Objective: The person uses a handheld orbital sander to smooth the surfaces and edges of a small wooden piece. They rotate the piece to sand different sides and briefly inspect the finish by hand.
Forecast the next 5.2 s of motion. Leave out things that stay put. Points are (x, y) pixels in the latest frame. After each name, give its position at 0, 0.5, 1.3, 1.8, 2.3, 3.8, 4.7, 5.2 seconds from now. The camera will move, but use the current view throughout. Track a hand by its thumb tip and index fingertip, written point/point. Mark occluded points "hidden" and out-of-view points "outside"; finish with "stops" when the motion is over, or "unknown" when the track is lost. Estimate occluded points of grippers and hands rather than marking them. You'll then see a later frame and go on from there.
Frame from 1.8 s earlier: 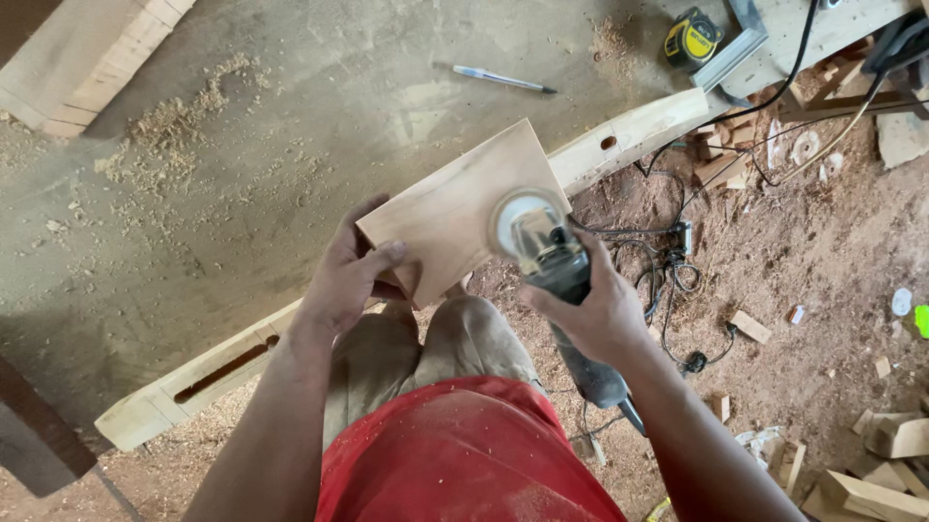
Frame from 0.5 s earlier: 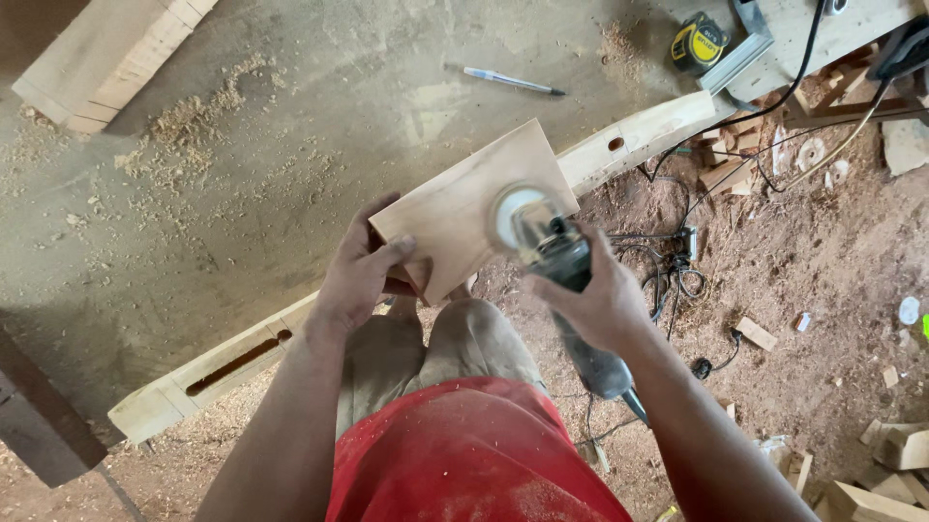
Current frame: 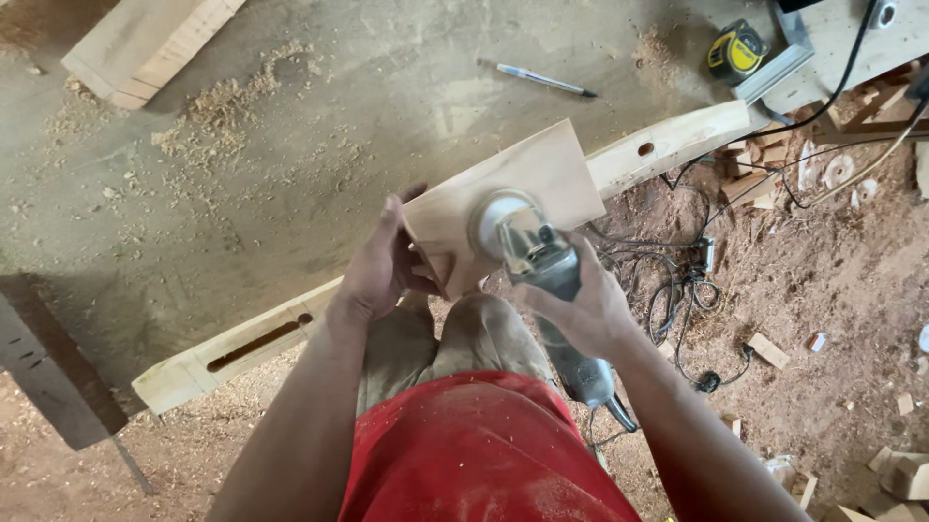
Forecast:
handheld electric disc sander: (552, 283) (535, 284) (560, 274) (523, 284) (583, 257) (572, 250) (519, 277) (567, 252)
left hand: (389, 200)/(424, 188) (357, 199)/(419, 191) (418, 223)/(418, 193) (364, 195)/(428, 189) (442, 238)/(429, 190) (446, 255)/(422, 193) (363, 200)/(431, 195) (446, 262)/(422, 195)
right hand: (519, 298)/(574, 233) (504, 304)/(544, 239) (525, 283)/(573, 224) (490, 306)/(519, 239) (552, 270)/(605, 222) (536, 262)/(589, 208) (486, 290)/(515, 225) (529, 261)/(585, 204)

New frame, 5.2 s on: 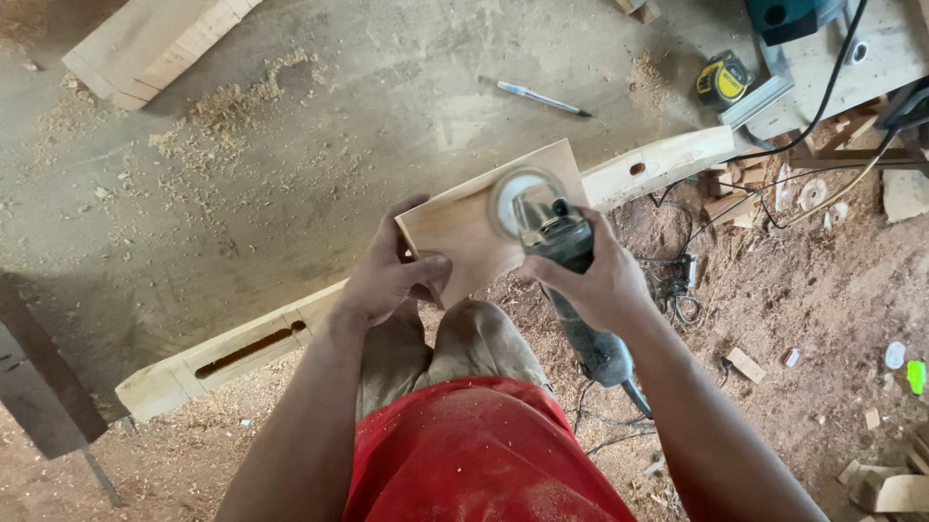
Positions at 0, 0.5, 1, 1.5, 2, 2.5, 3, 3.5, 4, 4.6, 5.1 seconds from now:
handheld electric disc sander: (566, 258) (621, 257) (587, 254) (535, 273) (521, 283) (555, 273) (595, 258) (535, 275) (536, 276) (593, 258) (540, 265)
light curved wooden piece: (491, 222) (482, 237) (477, 238) (491, 230) (493, 234) (487, 237) (481, 244) (493, 234) (492, 237) (483, 250) (495, 241)
left hand: (447, 265)/(423, 200) (432, 275)/(399, 204) (355, 246)/(388, 216) (397, 244)/(402, 210) (394, 249)/(404, 217) (425, 273)/(402, 216) (422, 277)/(400, 221) (372, 239)/(407, 211) (431, 277)/(404, 219) (434, 282)/(406, 221) (359, 244)/(409, 216)
right hand: (529, 266)/(584, 212) (590, 258)/(637, 215) (553, 252)/(601, 202) (504, 283)/(541, 232) (491, 299)/(527, 241) (523, 285)/(561, 225) (557, 259)/(617, 212) (502, 287)/(535, 234) (506, 287)/(544, 234) (558, 260)/(609, 214) (506, 277)/(541, 230)

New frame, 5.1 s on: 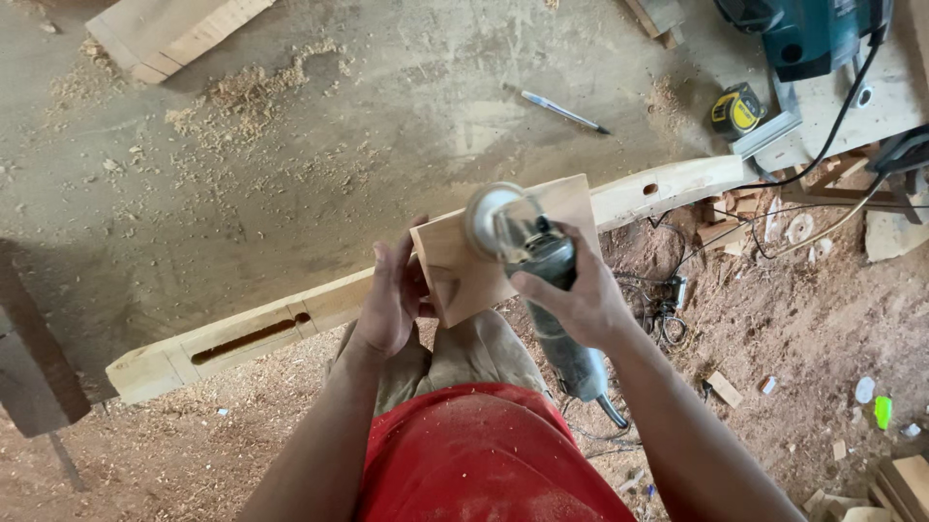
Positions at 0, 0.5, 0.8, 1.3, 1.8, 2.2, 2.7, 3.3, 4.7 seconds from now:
handheld electric disc sander: (549, 273) (520, 281) (555, 272) (643, 248) (667, 292) (662, 318) (666, 306) (673, 309) (657, 300)
light curved wooden piece: (505, 246) (506, 247) (495, 249) (499, 251) (485, 241) (469, 226) (464, 225) (444, 247) (451, 222)
left hand: (372, 243)/(418, 217) (386, 249)/(418, 220) (444, 286)/(414, 221) (442, 285)/(415, 220) (435, 249)/(419, 230) (423, 239)/(409, 234) (417, 239)/(395, 220) (430, 327)/(398, 286) (418, 251)/(396, 210)
right hand: (517, 283)/(549, 238) (493, 294)/(516, 232) (522, 282)/(561, 230) (604, 248)/(676, 205) (663, 273)/(690, 254) (666, 298)/(678, 280) (676, 288)/(688, 266) (675, 295)/(687, 267) (658, 283)/(665, 264)

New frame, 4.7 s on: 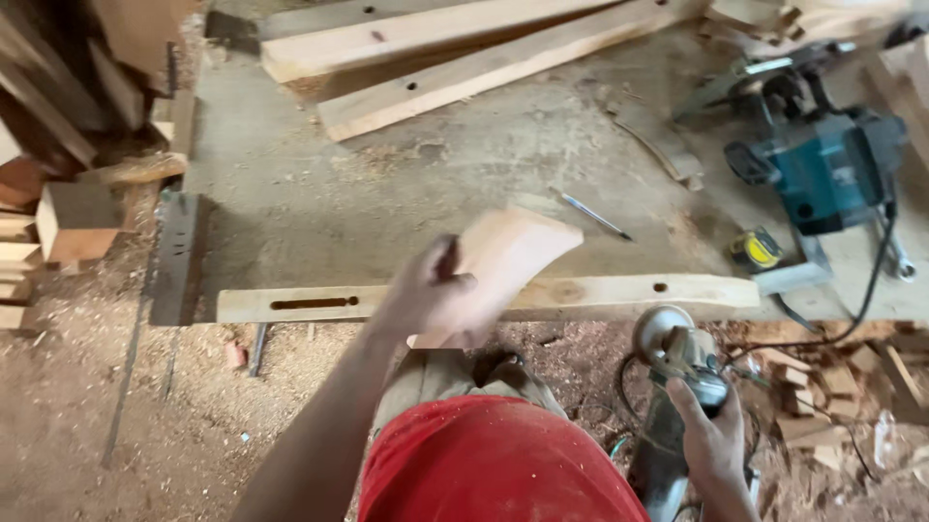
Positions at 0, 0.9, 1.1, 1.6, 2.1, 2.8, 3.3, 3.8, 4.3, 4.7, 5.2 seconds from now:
handheld electric disc sander: (675, 406) (607, 376) (596, 372) (592, 370) (585, 371) (584, 371) (590, 369) (600, 369) (607, 363) (601, 370) (541, 343)
light curved wooden piece: (496, 268) (331, 298) (331, 330) (317, 359) (311, 350) (331, 330) (416, 292) (419, 302) (455, 246) (478, 243) (465, 255)
left hand: (469, 281)/(462, 252) (248, 281)/(310, 273) (268, 324)/(289, 331) (265, 353)/(288, 356) (257, 336)/(284, 337) (281, 322)/(282, 301) (391, 332)/(395, 274) (422, 337)/(428, 280) (442, 258)/(443, 236) (452, 253)/(461, 216) (411, 288)/(400, 247)
right hand: (674, 384)/(686, 376) (608, 360)/(631, 342) (591, 359)/(616, 340) (583, 351)/(603, 343) (578, 351)/(598, 337) (581, 349)/(606, 329) (580, 350)/(616, 328) (589, 355)/(612, 325) (599, 346)/(625, 319) (594, 350)/(622, 333) (516, 331)/(558, 302)

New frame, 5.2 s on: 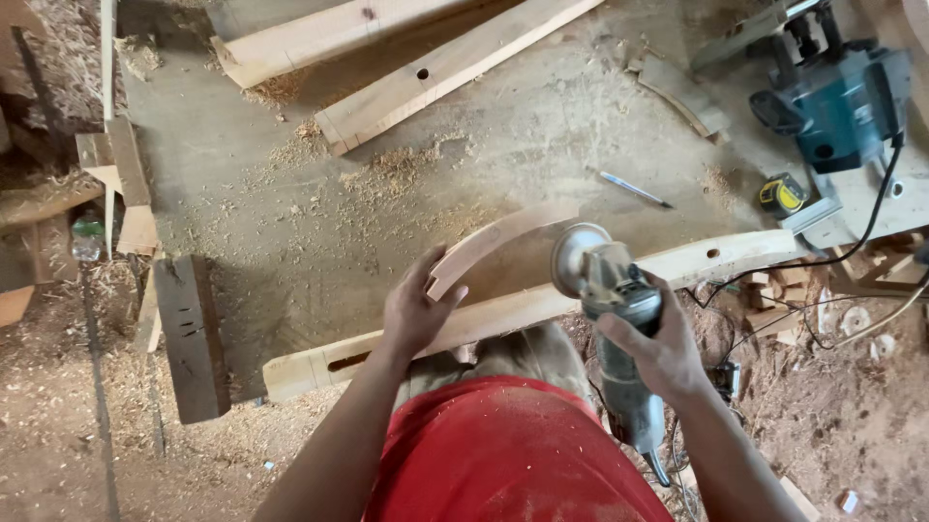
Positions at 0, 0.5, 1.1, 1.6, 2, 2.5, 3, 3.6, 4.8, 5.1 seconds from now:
handheld electric disc sander: (624, 331) (626, 328) (670, 203) (774, 109) (669, 136) (653, 155) (639, 168) (641, 149) stops
light curved wooden piece: (496, 236) (487, 240) (467, 245) (467, 245) (467, 245) (467, 245) (463, 250) (467, 230) (475, 228) (485, 246)
left hand: (463, 289)/(441, 247) (446, 295)/(431, 247) (625, 350)/(621, 274) (765, 218)/(717, 197) (735, 217)/(672, 215) (500, 270)/(481, 263) (441, 252)/(447, 230) (450, 239)/(441, 201) (506, 298)/(461, 257) (481, 345)/(445, 272)
right hand: (605, 326)/(625, 280) (613, 317)/(644, 277) (714, 159)/(670, 173) (848, 42)/(742, 70) (655, 161)/(645, 155) (651, 184)/(659, 148) (637, 202)/(653, 163) (653, 199)/(679, 157) (562, 256)/(554, 196) (546, 289)/(514, 268)

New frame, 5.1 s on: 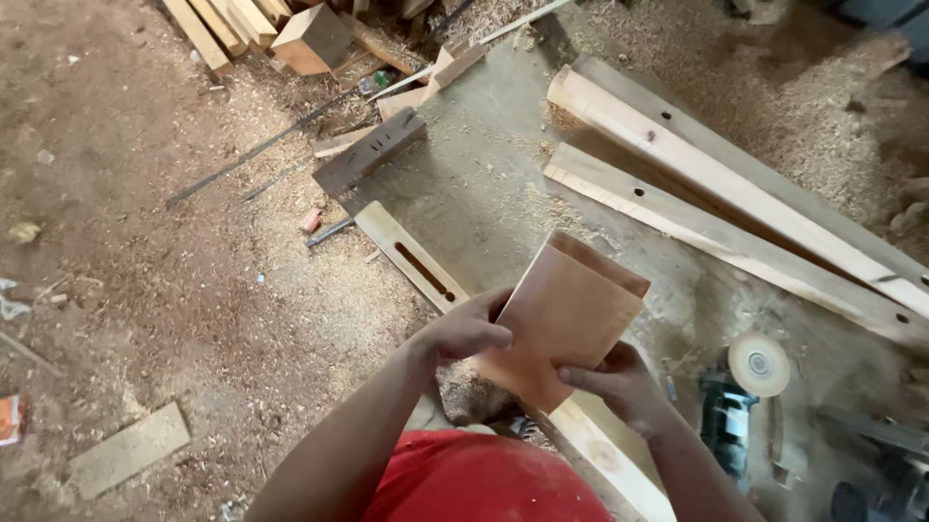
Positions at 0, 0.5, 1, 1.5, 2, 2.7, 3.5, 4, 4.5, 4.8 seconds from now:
light curved wooden piece: (559, 319) (490, 231) (464, 211) (461, 208) (457, 199) (491, 238) (589, 345) (594, 354) (610, 353) (576, 304)
grayish curved wooden piece: (787, 435) (787, 435) (787, 435) (787, 435) (787, 435) (787, 435) (787, 435) (787, 446) (708, 361) (680, 321)
left hand: (503, 344)/(534, 291) (363, 230)/(378, 206) (393, 219)/(412, 195) (395, 215)/(412, 195) (394, 206)/(413, 188) (436, 266)/(456, 248) (552, 313)/(568, 308) (548, 331)/(571, 325) (586, 362)/(599, 328) (635, 386)/(642, 312)
right hand: (568, 375)/(562, 346) (469, 275)/(479, 261) (441, 252)/(457, 239) (438, 250)/(456, 236) (461, 251)/(485, 229) (690, 454)/(696, 446) (712, 437)/(749, 430) (764, 459)/(798, 470) (696, 390)/(700, 388) (639, 355)/(656, 346)

